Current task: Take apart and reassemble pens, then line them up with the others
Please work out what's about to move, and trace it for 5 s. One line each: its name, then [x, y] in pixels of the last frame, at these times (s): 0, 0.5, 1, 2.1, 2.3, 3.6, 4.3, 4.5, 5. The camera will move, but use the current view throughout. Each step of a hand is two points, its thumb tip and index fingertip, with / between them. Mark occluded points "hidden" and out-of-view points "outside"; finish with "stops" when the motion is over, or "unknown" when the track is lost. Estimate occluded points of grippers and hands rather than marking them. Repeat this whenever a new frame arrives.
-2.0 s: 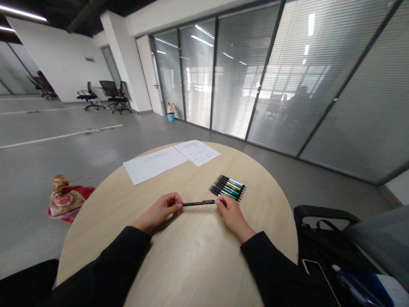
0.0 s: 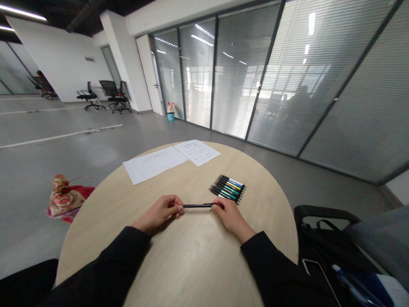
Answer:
left hand: [185, 208]/[181, 211] [185, 209]/[181, 211] [185, 207]/[181, 210] [184, 199]/[177, 213] [185, 201]/[181, 206] [186, 201]/[179, 213] [186, 203]/[184, 205] [185, 201]/[181, 209] [181, 196]/[176, 206]

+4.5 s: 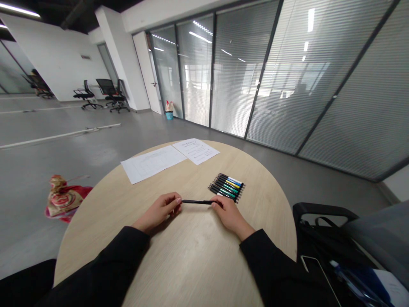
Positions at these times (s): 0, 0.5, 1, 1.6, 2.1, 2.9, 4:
thin ink refill: hidden hidden hidden hidden [182, 198] [182, 191] [195, 205]
left hand: [184, 200]/[180, 208] [179, 195]/[175, 205] [182, 206]/[175, 212] [182, 202]/[181, 199] [180, 198]/[179, 202] [174, 192]/[172, 197] [184, 201]/[181, 206]

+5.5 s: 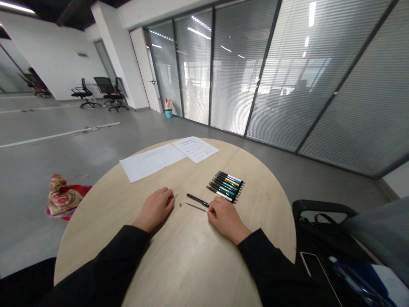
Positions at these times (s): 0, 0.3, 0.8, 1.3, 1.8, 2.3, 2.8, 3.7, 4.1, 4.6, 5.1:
left hand: [173, 199]/[171, 203] [173, 199]/[171, 203] [167, 198]/[168, 200] [175, 198]/[172, 201] [175, 197]/[173, 201] [174, 195]/[172, 200] [177, 195]/[176, 197] [181, 197]/[182, 198] [184, 200]/[185, 201] [186, 204]/[189, 205] [186, 203]/[187, 206]
right hand: [212, 211]/[212, 215] [211, 211]/[211, 215] [216, 203]/[216, 208] [210, 210]/[210, 213] [212, 212]/[212, 216] [212, 211]/[212, 214] [213, 205]/[213, 209] [211, 206]/[211, 210] [210, 206]/[210, 210] [209, 207]/[209, 210] [207, 208]/[207, 211]

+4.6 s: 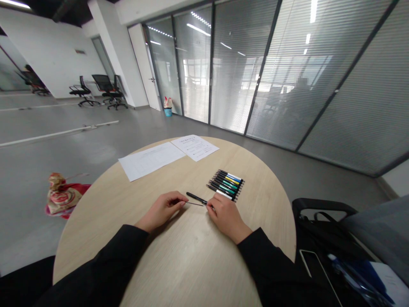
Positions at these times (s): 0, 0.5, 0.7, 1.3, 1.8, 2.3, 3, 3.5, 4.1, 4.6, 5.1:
thin ink refill: [192, 203] [190, 203] [188, 197] [173, 186] [174, 186] [174, 186] [179, 194] [180, 194] [178, 192] hidden hidden
left hand: [186, 203]/[188, 203] [186, 202]/[187, 205] [181, 196]/[182, 198] [170, 187]/[170, 189] [171, 188]/[171, 189] [171, 188]/[171, 189] [181, 195]/[181, 196] [180, 195]/[179, 189] [177, 190]/[175, 194] [179, 191]/[177, 196] [184, 196]/[180, 200]
right hand: [209, 206]/[208, 209] [207, 207]/[206, 209] [209, 205]/[208, 203] [216, 203]/[213, 204] [216, 201]/[214, 199] [216, 201]/[214, 199] [210, 207]/[208, 206] stops

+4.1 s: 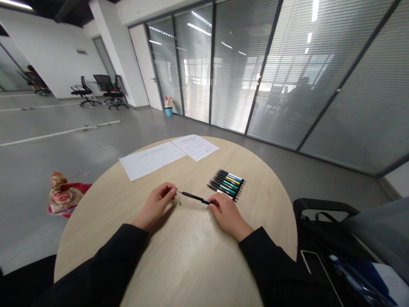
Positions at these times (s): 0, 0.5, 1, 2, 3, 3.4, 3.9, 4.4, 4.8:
small metal pen tip cone: [180, 204] [180, 204] hidden hidden [182, 195] stops
left hand: [177, 190]/[176, 194] [180, 191]/[177, 196] [184, 196]/[180, 200] [182, 203]/[182, 204] [183, 197]/[180, 198] [184, 197]/[182, 200] [185, 200]/[183, 201] [186, 201]/[184, 201] [185, 200]/[185, 195]

